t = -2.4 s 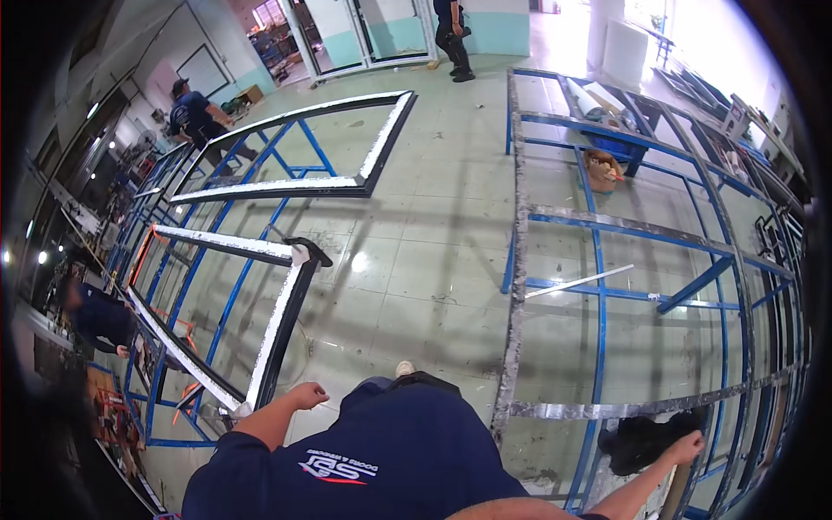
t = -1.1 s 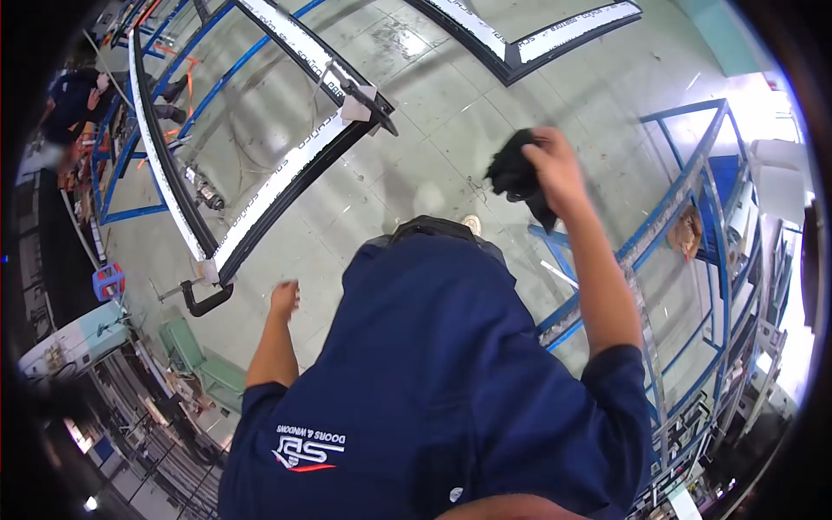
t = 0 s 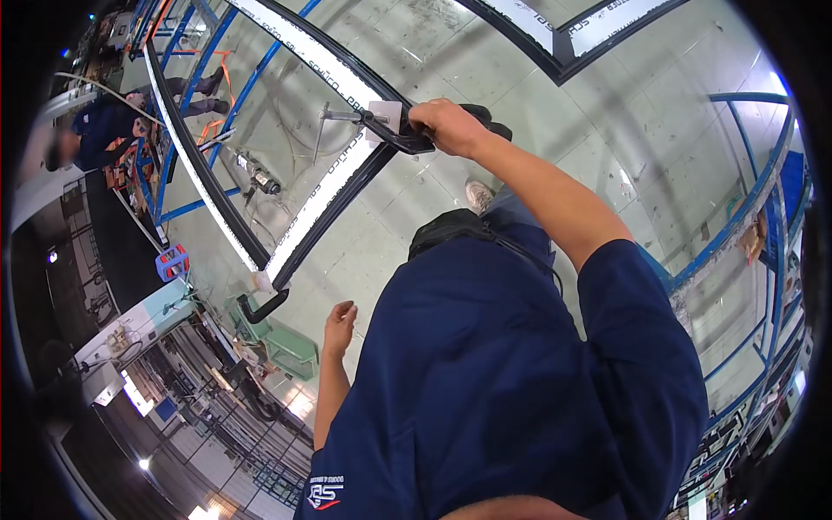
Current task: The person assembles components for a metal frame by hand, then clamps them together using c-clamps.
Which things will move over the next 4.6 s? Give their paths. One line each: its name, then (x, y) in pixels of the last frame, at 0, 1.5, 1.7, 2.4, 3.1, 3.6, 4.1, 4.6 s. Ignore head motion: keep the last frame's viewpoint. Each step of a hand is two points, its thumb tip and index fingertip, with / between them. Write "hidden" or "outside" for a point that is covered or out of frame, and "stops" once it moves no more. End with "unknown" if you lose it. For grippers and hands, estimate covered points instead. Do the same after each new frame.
black cloth: (478, 122) (494, 112) (508, 114) (584, 201) hidden (580, 519) (504, 517) (528, 491)
left hand: (353, 306)/(352, 301) (353, 303)/(351, 300) (350, 299)/(348, 297) (480, 215)/(482, 188) (518, 199)/(521, 177) unknown
right hand: (425, 131)/(419, 126) (468, 100)/(488, 88) (491, 122)/(498, 101) (597, 223)/(620, 243) unknown

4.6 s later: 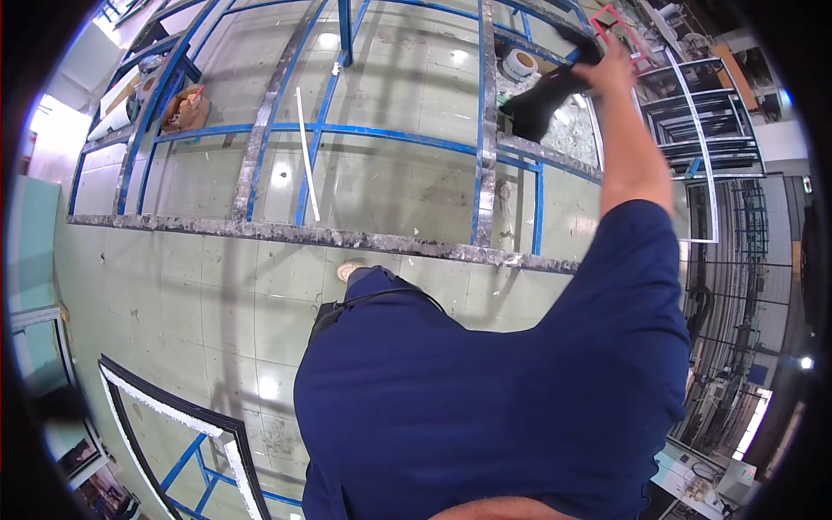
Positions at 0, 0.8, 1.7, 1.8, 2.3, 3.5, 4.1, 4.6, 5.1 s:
left hand: (310, 387)/(307, 387) (276, 397)/(281, 401) (228, 437)/(246, 435) (230, 438)/(247, 435) (222, 438)/(234, 455) (110, 372)/(118, 375) (99, 366)/(107, 370) (107, 335)/(110, 355) (233, 295)/(225, 281)
right hand: (581, 64)/(613, 39) (382, 73)/(395, 46) (162, 275)/(143, 269) (157, 278)/(139, 271) (105, 280)/(93, 278) (69, 231)/(64, 222) (55, 253)/(50, 252) (58, 278)/(54, 286) (88, 375)/(87, 380)

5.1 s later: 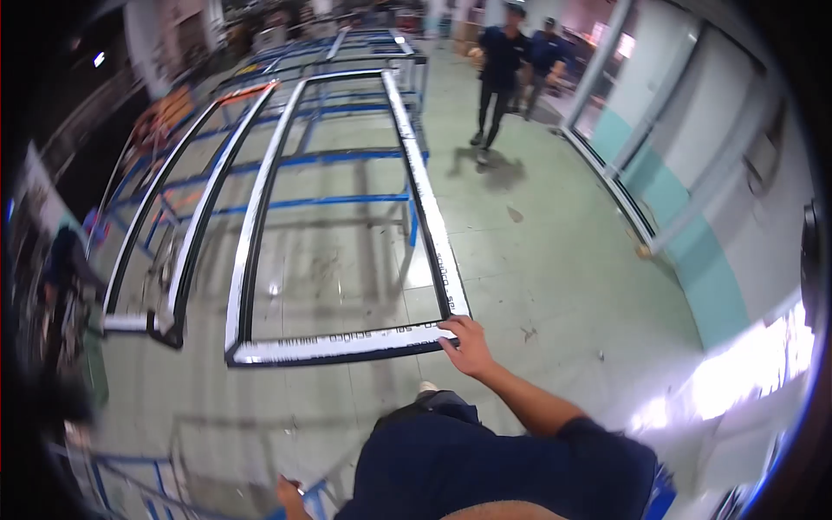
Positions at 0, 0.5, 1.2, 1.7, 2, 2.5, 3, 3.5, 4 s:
left hand: (278, 473)/(296, 481) (237, 505)/(245, 509) (170, 494)/(179, 499) (74, 398)/(79, 401) (127, 461)/(131, 465) (88, 424)/(92, 428) (65, 382)/(67, 386) (60, 373)/(61, 377) (63, 398)/(63, 402)
right hand: (442, 339)/(444, 329) (263, 274)/(264, 272) (112, 387)/(109, 386) (85, 360)/(85, 359) (66, 352)/(65, 352) (81, 352)/(82, 351) (103, 361)/(106, 362) (68, 323)/(70, 322) (94, 351)/(96, 353)

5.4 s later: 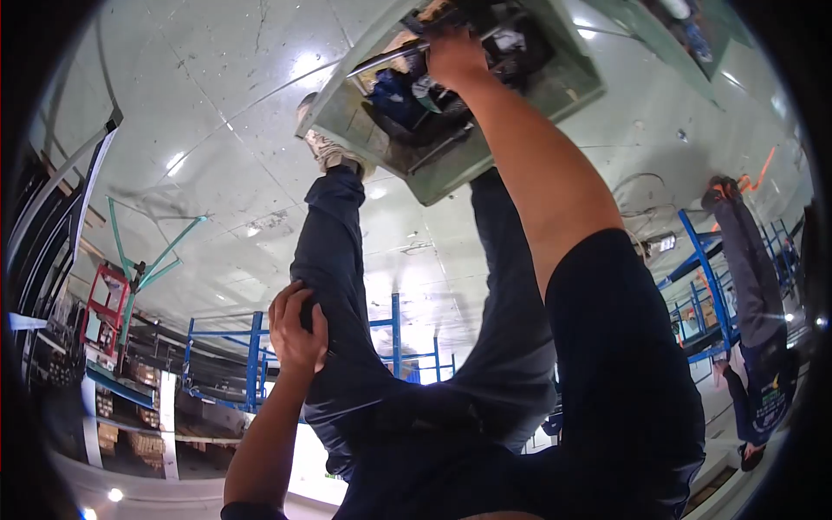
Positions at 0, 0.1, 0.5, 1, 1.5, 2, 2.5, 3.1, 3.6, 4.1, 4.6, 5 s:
black C-clamp: (422, 52) (400, 54) (416, 46) (411, 42) (468, 50) (454, 314) (531, 427) (436, 387) (524, 418) (634, 441) (743, 368) (738, 261)
left hand: (314, 307)/(307, 291) (308, 308)/(301, 292) (303, 308)/(297, 291) (308, 308)/(300, 294) (322, 299)/(315, 285) (246, 316)/(237, 294) (182, 418)/(177, 387) (375, 485)/(362, 463) (389, 401)/(365, 374) (740, 325)/(741, 292) (772, 281)/(768, 246) (780, 183)/(774, 155)
right hand: (434, 52)/(434, 40) (416, 36)/(417, 18) (414, 21)/(419, 13) (417, 26)/(421, 12) (472, 83)/(471, 71) (442, 348)/(449, 330) (504, 423)/(502, 416) (424, 394)/(424, 386) (446, 398)/(441, 392) (641, 447)/(641, 440) (750, 370)/(751, 351) (734, 266)/(737, 259)

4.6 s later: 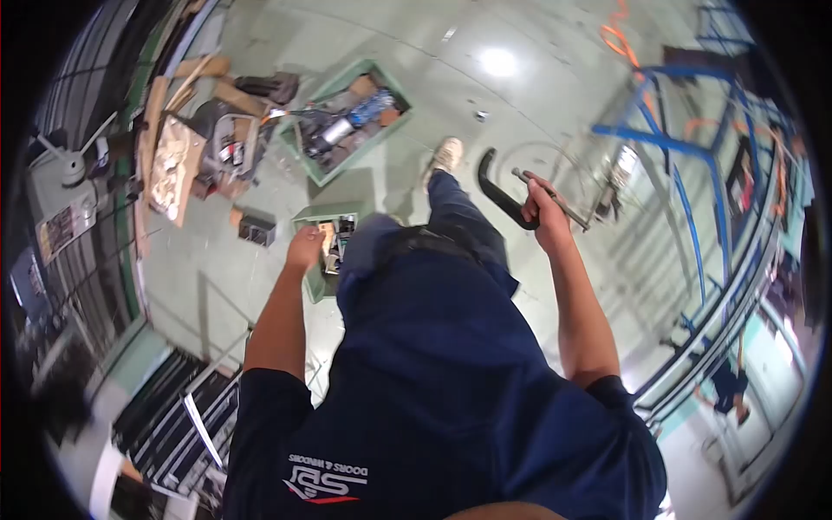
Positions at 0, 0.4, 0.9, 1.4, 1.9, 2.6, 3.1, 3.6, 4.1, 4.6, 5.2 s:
black C-clamp: (517, 198) (480, 152) (472, 162) (469, 162) (471, 161) (469, 152) (481, 108) (559, 300) (526, 454) (538, 470) (547, 483)
large translucent square plate: hidden hidden hidden hidden hidden (381, 81) (434, 75) (558, 293) (554, 446) (558, 464) (557, 480)
small grey-brown square block: hidden hidden hidden (352, 93) hidden hidden hidden hidden (543, 458) (576, 459) (598, 465)
left hand: (325, 233)/(319, 232) (353, 158)/(345, 156) (363, 91)/(353, 83) (358, 98)/(350, 84) (368, 88)/(354, 82) (366, 94)/(371, 85) (389, 91)/(401, 87) (513, 313)/(524, 334) (545, 450)/(556, 465) (579, 463)/(589, 457) (605, 466)/(592, 469)
right hand: (532, 183)/(520, 174) (469, 165)/(469, 157) (462, 173)/(463, 164) (460, 173)/(461, 165) (463, 172)/(463, 164) (460, 151)/(466, 153) (459, 78)/(453, 82) (571, 287)/(569, 263) (546, 454)/(550, 444) (552, 469)/(550, 466) (555, 483)/(552, 481)

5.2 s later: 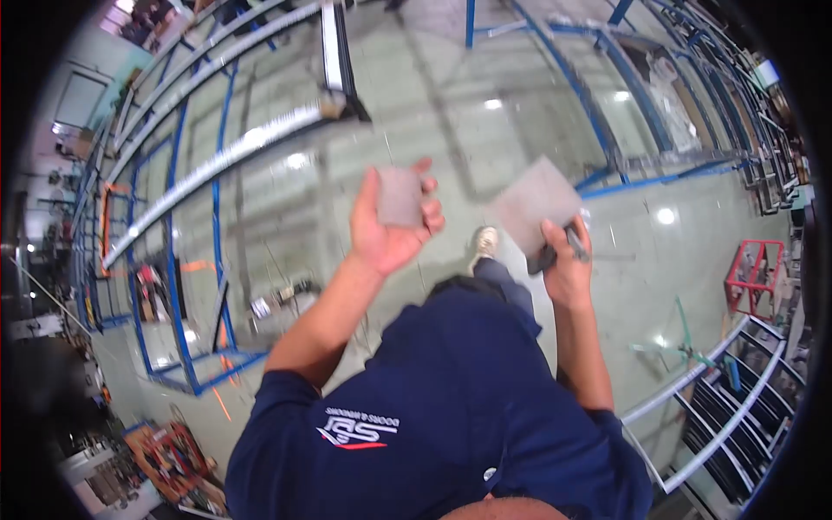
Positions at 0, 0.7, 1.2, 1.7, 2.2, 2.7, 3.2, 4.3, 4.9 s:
black C-clamp: (555, 251) (505, 14) outside outside outside outside outside outside outside
large translucent square plate: (537, 205) (483, 2) outside outside outside outside outside outside outside
small grey-brown square block: (399, 196) (415, 8) outside outside outside outside outside outside outside
left hand: (380, 169)/(430, 164) outside outside outside outside outside outside outside outside
right hand: (545, 220)/(551, 209) (489, 3)/(493, 3) outside outside outside outside outside outside outside

